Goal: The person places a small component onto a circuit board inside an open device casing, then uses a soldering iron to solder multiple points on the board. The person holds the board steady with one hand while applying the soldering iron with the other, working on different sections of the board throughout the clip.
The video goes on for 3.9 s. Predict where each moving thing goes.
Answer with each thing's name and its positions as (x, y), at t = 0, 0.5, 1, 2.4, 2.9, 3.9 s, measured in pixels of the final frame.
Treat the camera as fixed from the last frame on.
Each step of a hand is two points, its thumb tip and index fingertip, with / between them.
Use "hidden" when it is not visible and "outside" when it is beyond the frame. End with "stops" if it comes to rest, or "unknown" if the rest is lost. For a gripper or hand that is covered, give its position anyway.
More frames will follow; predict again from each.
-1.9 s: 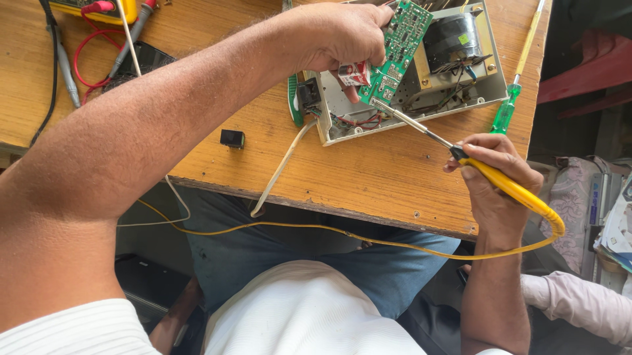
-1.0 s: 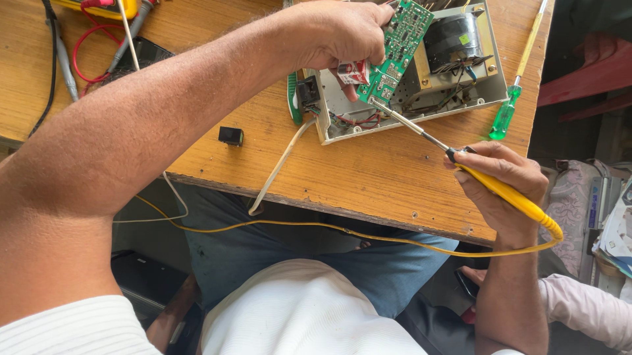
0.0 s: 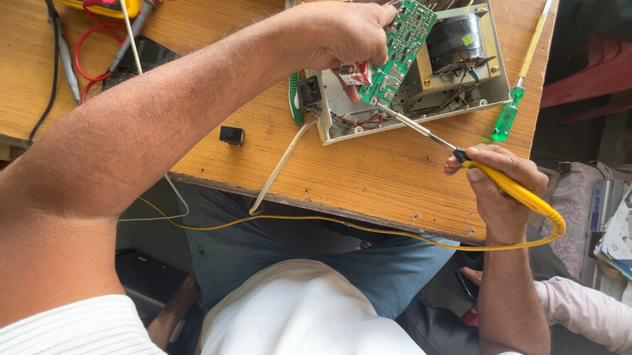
yellow soldering iron: (474, 166) (474, 162) (473, 160) (444, 191) (427, 200) (434, 196)
right hand: (468, 172)/(469, 154) (473, 165)/(470, 149) (482, 162)/(465, 147) (460, 186)/(439, 172) (416, 196)/(425, 180) (423, 190)/(431, 176)

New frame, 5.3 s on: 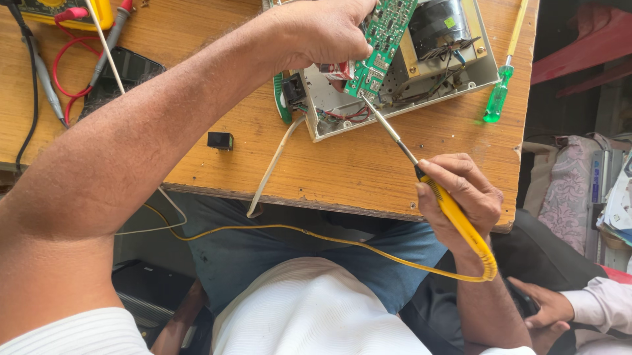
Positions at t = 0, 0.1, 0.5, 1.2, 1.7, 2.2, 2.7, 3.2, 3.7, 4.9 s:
yellow soldering iron: (430, 183) (426, 186) (414, 191) (455, 199) (433, 183) (432, 183) (436, 182) (457, 171) (441, 160) (438, 158)
green circuit board: (382, 43) (381, 44) (381, 44) (378, 49) (379, 46) (379, 47) (380, 46) (370, 41) (366, 36) (366, 36)
left hand: (362, 55)/(376, 35) (361, 55)/(375, 37) (362, 55)/(374, 41) (364, 54)/(373, 44) (366, 55)/(372, 42) (361, 55)/(371, 40) (364, 54)/(376, 40) (349, 54)/(346, 24) (346, 65)/(344, 58) (352, 65)/(351, 63)
right hand: (412, 183)/(423, 164) (409, 185)/(420, 167) (401, 186)/(408, 172) (449, 193)/(451, 179) (433, 176)/(430, 164) (436, 177)/(430, 165) (442, 175)/(438, 163) (460, 173)/(463, 159) (444, 159)/(447, 149) (439, 158)/(443, 147)

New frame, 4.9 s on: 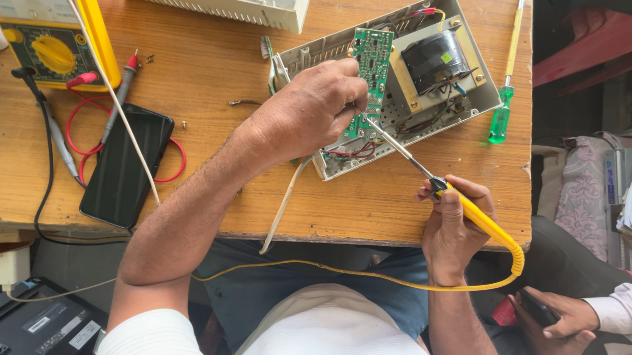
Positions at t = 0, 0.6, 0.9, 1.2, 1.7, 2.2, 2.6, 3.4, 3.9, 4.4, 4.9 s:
yellow soldering iron: (449, 192) (448, 192) (448, 191) (447, 190) (446, 190) (451, 186) (452, 186) (452, 187) (451, 188) (453, 210) (342, 304)
left hand: (358, 111)/(357, 108) (360, 110)/(358, 109) (358, 111)/(358, 110) (356, 111)/(357, 110) (352, 107)/(352, 111) (354, 114)/(356, 112) (357, 112)/(357, 113) (360, 112)/(360, 113) (365, 112)/(361, 114) (166, 293)/(169, 282) outside/(158, 347)

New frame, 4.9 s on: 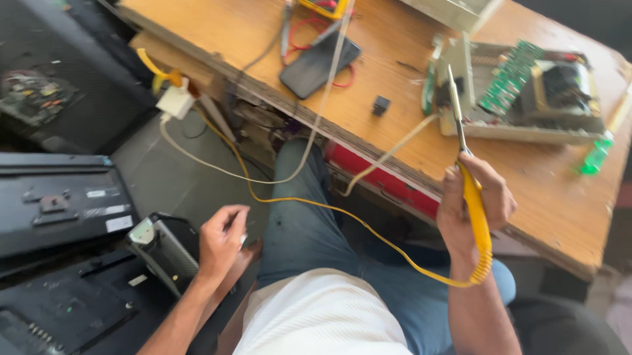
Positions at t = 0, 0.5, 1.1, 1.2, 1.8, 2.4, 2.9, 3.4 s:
yellow soldering iron: (468, 176) (519, 123) (535, 91) (546, 93) (568, 70) (577, 95) (570, 147) (542, 184)
green circuit board: (511, 78) (511, 78) (511, 78) (511, 78) (511, 78) (511, 78) (497, 91) (493, 94)
red and white solder wire pack: hidden (377, 146) (432, 70) (437, 56) (475, 72) (500, 82) (484, 80) (481, 80)
left hand: (246, 213)/(250, 209) (411, 148)/(429, 114) (483, 46)/(471, 53) (480, 42)/(470, 53) (543, 56)/(539, 52) (520, 93)/(518, 91) (493, 94)/(488, 85) (490, 90)/(484, 85)
right hand: (455, 163)/(468, 154) (494, 132)/(501, 110) (515, 102)/(519, 81) (524, 103)/(530, 82) (519, 86)/(551, 68) (531, 99)/(556, 95) (574, 166)/(571, 142) (563, 185)/(544, 180)

